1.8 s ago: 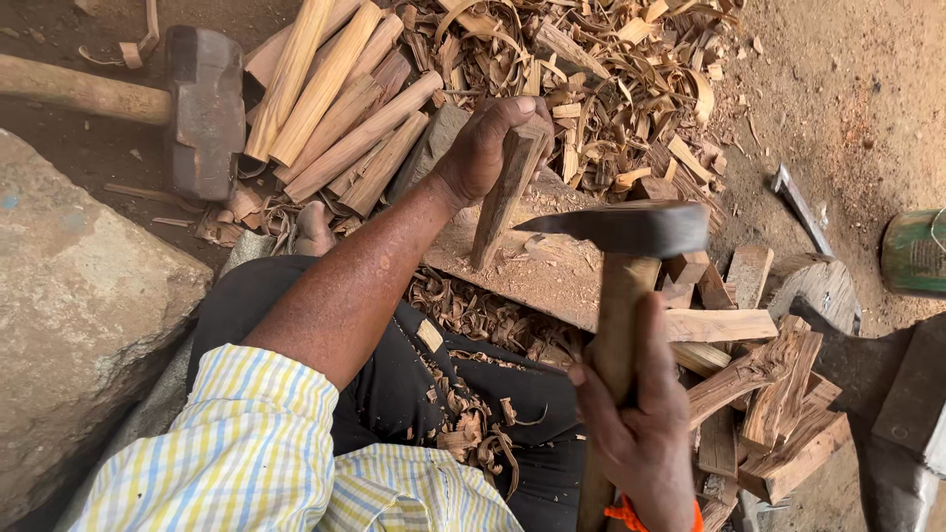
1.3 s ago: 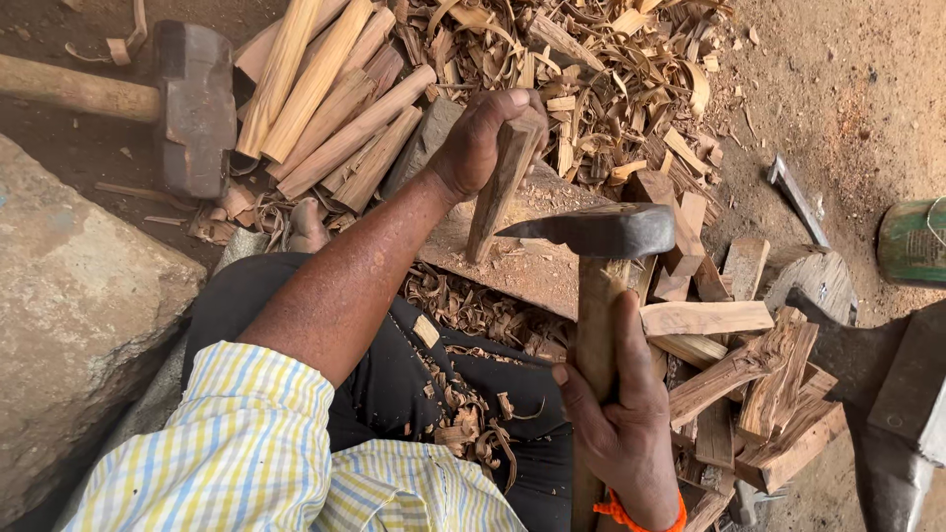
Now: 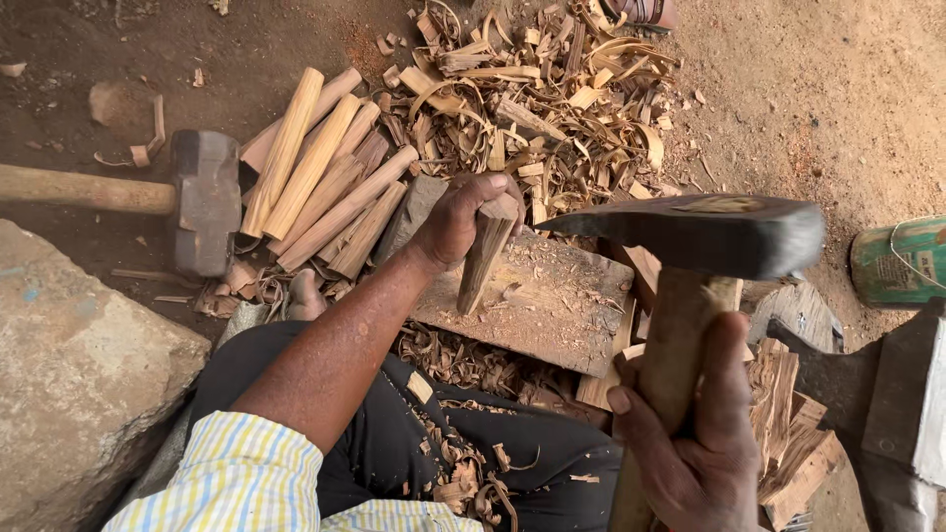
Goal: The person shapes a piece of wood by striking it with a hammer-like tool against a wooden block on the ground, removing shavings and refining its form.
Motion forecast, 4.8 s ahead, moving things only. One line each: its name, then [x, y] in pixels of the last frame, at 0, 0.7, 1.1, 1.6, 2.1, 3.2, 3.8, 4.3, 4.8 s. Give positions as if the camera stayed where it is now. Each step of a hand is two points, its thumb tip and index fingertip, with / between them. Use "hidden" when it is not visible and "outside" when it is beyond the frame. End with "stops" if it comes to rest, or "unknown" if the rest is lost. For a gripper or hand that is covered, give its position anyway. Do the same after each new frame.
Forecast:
adze with steel head and wooden handle: [684, 325] [530, 325] [549, 319] [522, 333] [514, 345] [613, 412] hidden hidden [571, 259]
short brown piece of wood: [485, 256] [481, 250] [484, 254] [481, 236] [476, 242] [518, 360] [488, 317] [471, 234] [398, 102]
left hand: [497, 182]/[517, 215] [493, 178]/[514, 209] [491, 177]/[514, 206] [488, 172]/[511, 197] [477, 172]/[504, 199] [506, 313]/[490, 283] [470, 326]/[464, 305] [428, 238]/[421, 203] [394, 41]/outside
right hand: [620, 401]/[714, 323] [523, 392]/[544, 307] [537, 386]/[582, 309] [518, 391]/[541, 319] [513, 399]/[536, 321] [539, 403]/[566, 344] [506, 305]/[537, 250] unknown

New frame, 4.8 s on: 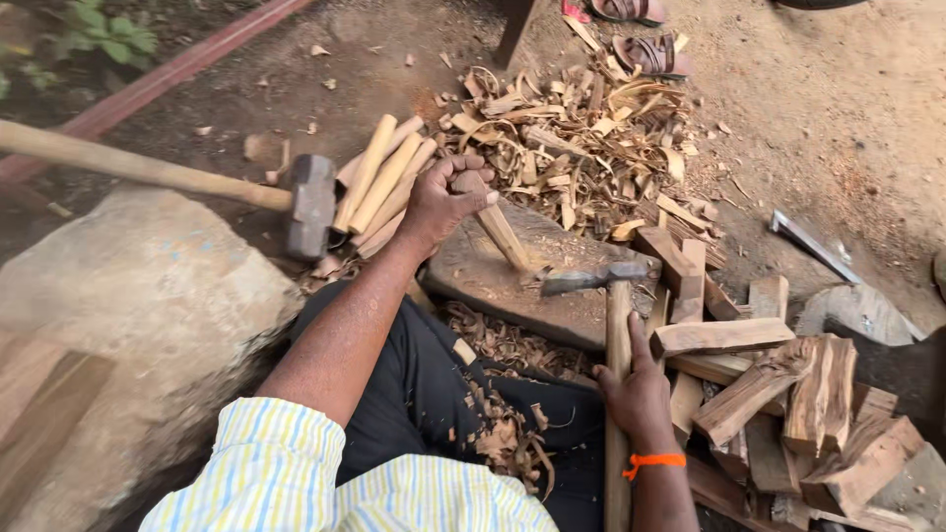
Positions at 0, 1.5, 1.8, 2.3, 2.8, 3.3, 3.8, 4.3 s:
adze with steel head and wooden handle: [619, 337] [687, 329] [640, 326] [645, 332] [605, 355] [593, 415] [583, 370] [574, 329]
short brown piece of wood: [497, 226] [549, 309] [548, 303] [542, 307] [545, 304] [561, 341] [555, 335] [526, 298]
left hand: [495, 195]/[485, 164] [565, 268]/[578, 283] [563, 259]/[575, 276] [557, 261]/[570, 277] [557, 255]/[571, 272] [573, 286]/[587, 301] [549, 291]/[565, 301] [516, 250]/[527, 241]
right hand: [597, 371]/[640, 314] [622, 383]/[689, 316] [605, 391]/[647, 323] [607, 397]/[642, 330] [585, 420]/[613, 354] [574, 448]/[600, 388] unknown

